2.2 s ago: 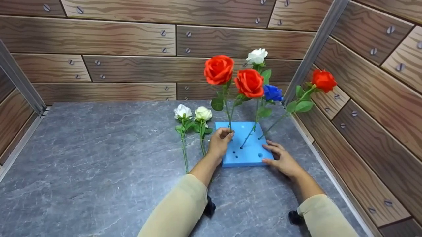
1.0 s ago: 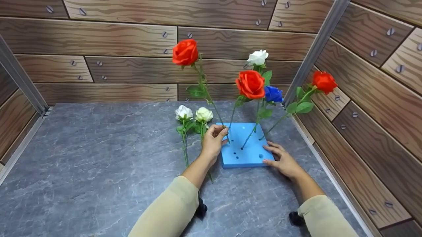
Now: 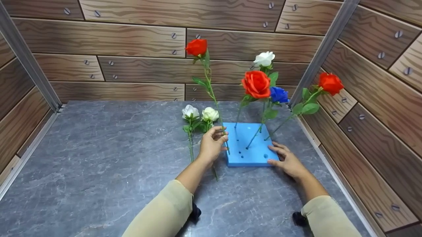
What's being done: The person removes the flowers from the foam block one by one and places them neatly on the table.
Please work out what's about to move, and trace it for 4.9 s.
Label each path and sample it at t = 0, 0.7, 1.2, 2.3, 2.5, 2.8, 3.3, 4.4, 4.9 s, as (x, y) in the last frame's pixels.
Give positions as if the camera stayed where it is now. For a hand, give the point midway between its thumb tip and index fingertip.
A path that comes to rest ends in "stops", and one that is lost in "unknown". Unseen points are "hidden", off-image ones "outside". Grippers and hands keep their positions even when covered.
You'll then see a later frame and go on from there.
long-stemmed red rose: (208, 83) (206, 88) (204, 90) (200, 98) (198, 99) (193, 102) (187, 108) (177, 121) (172, 130)
left hand: (233, 135) (228, 138) (223, 140) (216, 148) (211, 148) (207, 148) (200, 151) (186, 159) (183, 163)

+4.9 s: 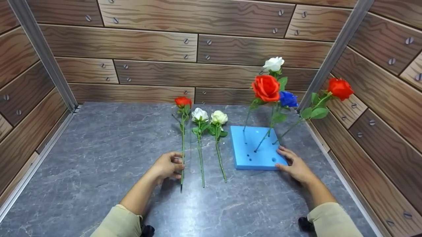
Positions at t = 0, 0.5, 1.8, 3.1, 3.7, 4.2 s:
left hand: (192, 164) (191, 168) (189, 171) (206, 161) (222, 151) (235, 153)

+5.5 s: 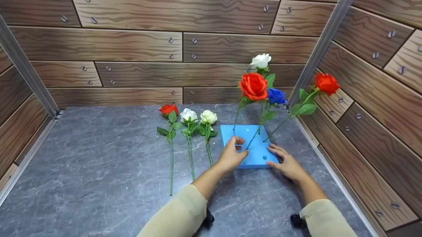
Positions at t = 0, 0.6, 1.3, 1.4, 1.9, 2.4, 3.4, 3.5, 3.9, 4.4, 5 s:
blue rose: (266, 115) (266, 115) (266, 115) (266, 115) (266, 115) (272, 121) (266, 127) (265, 128) (264, 126) (264, 127) (265, 131)

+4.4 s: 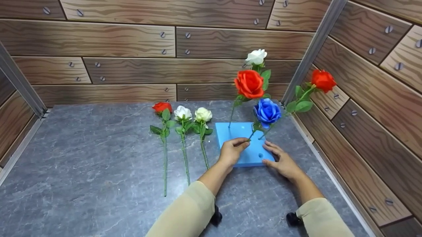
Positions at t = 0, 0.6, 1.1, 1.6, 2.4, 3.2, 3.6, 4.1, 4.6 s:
blue rose: (260, 125) (260, 129) (262, 134) (265, 141) (249, 129) (222, 103) (206, 101) (198, 106) (184, 110)
left hand: (255, 143) (255, 145) (256, 146) (257, 144) (247, 144) (230, 140) (219, 142) (210, 145) (199, 146)

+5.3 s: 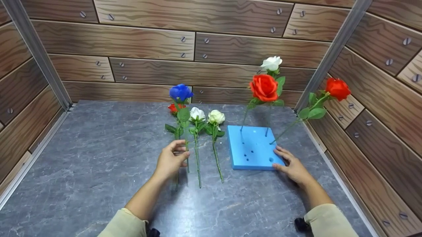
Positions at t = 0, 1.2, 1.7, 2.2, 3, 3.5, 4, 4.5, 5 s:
blue rose: (183, 118) (161, 129) (159, 136) stops
left hand: (196, 150) (171, 158) (167, 160) (166, 163) (168, 163) (182, 153) (213, 140) (238, 135) (246, 130)

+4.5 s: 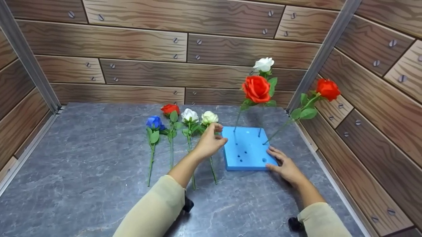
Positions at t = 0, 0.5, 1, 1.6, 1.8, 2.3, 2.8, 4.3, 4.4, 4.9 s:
large red rose: (247, 104) (247, 104) (247, 104) (246, 106) (247, 109) (246, 109) (249, 110) (240, 89) (239, 89) (236, 94)
left hand: (231, 136) (239, 131) (242, 130) (243, 130) (242, 130) (243, 129) (244, 129) (254, 132) (253, 134) (247, 137)

